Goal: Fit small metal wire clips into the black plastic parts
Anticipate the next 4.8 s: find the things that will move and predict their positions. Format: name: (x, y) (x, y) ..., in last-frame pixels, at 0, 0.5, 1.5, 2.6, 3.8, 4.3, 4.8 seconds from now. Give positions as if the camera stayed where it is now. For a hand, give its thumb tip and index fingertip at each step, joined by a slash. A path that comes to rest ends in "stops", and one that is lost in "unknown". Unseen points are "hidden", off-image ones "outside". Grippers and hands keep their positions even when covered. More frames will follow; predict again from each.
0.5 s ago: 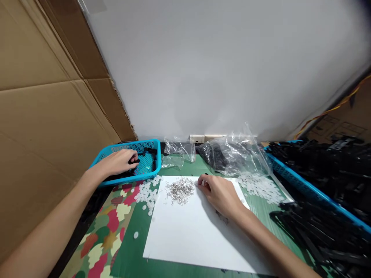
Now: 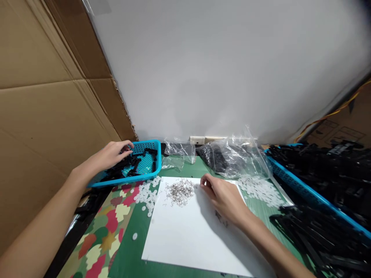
black plastic part: (126, 150) (173, 194) (186, 225) (194, 207) (190, 210) (189, 218) (192, 215)
left hand: (134, 150)/(134, 148) (181, 172)/(181, 184) (200, 205)/(194, 214) (193, 197)/(191, 189) (197, 211)/(199, 195) (200, 217)/(196, 217) (203, 230)/(196, 236)
right hand: (206, 184)/(205, 187) (212, 183)/(211, 188) (202, 203)/(200, 206) (202, 207)/(199, 214) (208, 199)/(205, 204) (203, 208)/(203, 216) (199, 208)/(199, 216)

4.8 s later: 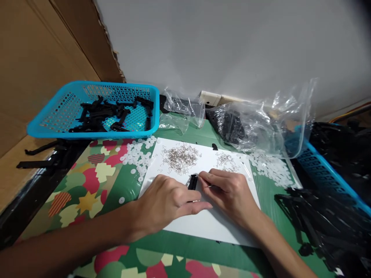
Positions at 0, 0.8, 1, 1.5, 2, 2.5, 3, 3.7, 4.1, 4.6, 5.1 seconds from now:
thin metal pick tool: (211, 186) hidden hidden hidden hidden hidden hidden (206, 177) (211, 174) (217, 171) (214, 172)
left hand: (206, 205)/(193, 205) (205, 201)/(191, 205) (205, 200)/(188, 207) (205, 203)/(186, 212) (204, 201)/(185, 212) (204, 200)/(185, 213) (204, 202)/(191, 212) (204, 205)/(190, 213) (205, 202)/(187, 212) (203, 199)/(189, 212) (203, 196)/(185, 212)
right hand: (203, 180)/(199, 186) (204, 183)/(203, 188) (203, 184)/(201, 186) (204, 184)/(199, 187) (205, 186)/(198, 183) (206, 188)/(198, 183) (224, 171)/(210, 169) (208, 169)/(195, 173) (209, 169)/(200, 182) (219, 165)/(209, 177) (210, 167)/(204, 183)

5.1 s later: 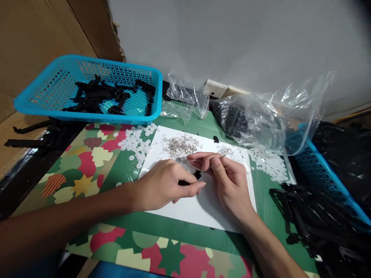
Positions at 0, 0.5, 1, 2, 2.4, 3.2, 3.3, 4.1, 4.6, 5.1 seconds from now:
black plastic part: (194, 177) (196, 173) (195, 173) (195, 174) (195, 175) (194, 159) (194, 160) (193, 162) (192, 155) (192, 156)
left hand: (202, 185)/(182, 200) (202, 180)/(191, 195) (201, 183)/(182, 198) (203, 184)/(184, 199) (202, 183)/(187, 197) (197, 164)/(199, 148) (199, 164)/(201, 151) (198, 164)/(200, 155) (196, 159)/(197, 143) (196, 160)/(198, 144)
right hand: (212, 157)/(205, 173) (215, 156)/(210, 174) (211, 156)/(207, 174) (213, 154)/(210, 172) (212, 154)/(209, 172) (219, 156)/(214, 157) (218, 156)/(214, 158) (216, 156)/(213, 157) (217, 158)/(209, 160) (218, 156)/(211, 159)

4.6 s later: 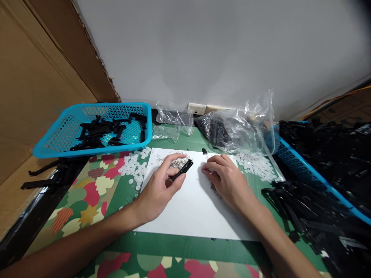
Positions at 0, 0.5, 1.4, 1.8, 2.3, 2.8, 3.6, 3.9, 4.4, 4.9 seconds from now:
black plastic part: (182, 170) (182, 171) (182, 169) (183, 170) (183, 170) (183, 171) (183, 178) (182, 178) (183, 179) (187, 187)
small metal wire clip: hidden hidden hidden hidden hidden (211, 161) (193, 176) (191, 176) (191, 179) (191, 173)
left hand: (185, 173)/(185, 159) (186, 174)/(187, 160) (184, 173)/(186, 160) (185, 174)/(187, 161) (185, 174)/(187, 162) (185, 174)/(187, 161) (192, 182)/(192, 181) (190, 180)/(188, 186) (189, 178)/(186, 185) (184, 188)/(201, 177)
right hand: (207, 169)/(201, 172) (208, 166)/(203, 170) (210, 163)/(209, 165) (209, 164)/(205, 166) (217, 163)/(211, 167) (214, 159)/(216, 166) (194, 175)/(197, 172) (190, 177)/(192, 178) (194, 180)/(192, 181) (214, 163)/(217, 165)

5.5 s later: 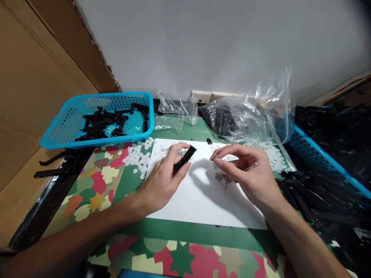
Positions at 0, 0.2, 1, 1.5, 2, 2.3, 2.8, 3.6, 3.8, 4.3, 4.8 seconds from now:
black plastic part: (184, 160) (185, 162) (171, 140) (164, 130) (153, 126) (156, 128) (188, 163) (199, 192) (201, 188) (190, 185) (191, 188)
small metal wire clip: (195, 155) (194, 152) (174, 134) hidden hidden hidden (197, 158) (216, 201) (218, 196) hidden hidden
small metal wire pin: hidden hidden hidden hidden hidden hidden hidden (202, 177) (197, 173) (197, 165) (191, 169)
left hand: (189, 164)/(190, 149) (191, 165)/(188, 158) (172, 144)/(172, 139) (162, 136)/(163, 131) (152, 130)/(153, 127) (154, 131)/(156, 129) (188, 163)/(188, 156) (193, 176)/(196, 177) (191, 173)/(188, 178) (188, 158)/(199, 166) (187, 162)/(191, 171)
right hand: (215, 160)/(217, 161) (215, 163)/(216, 161) (185, 180)/(183, 180) (178, 180)/(175, 181) (163, 173)/(159, 174) (166, 175)/(162, 178) (203, 171)/(203, 171) (205, 178)/(207, 179) (197, 174)/(199, 177) (201, 166)/(200, 165) (193, 170)/(194, 171)

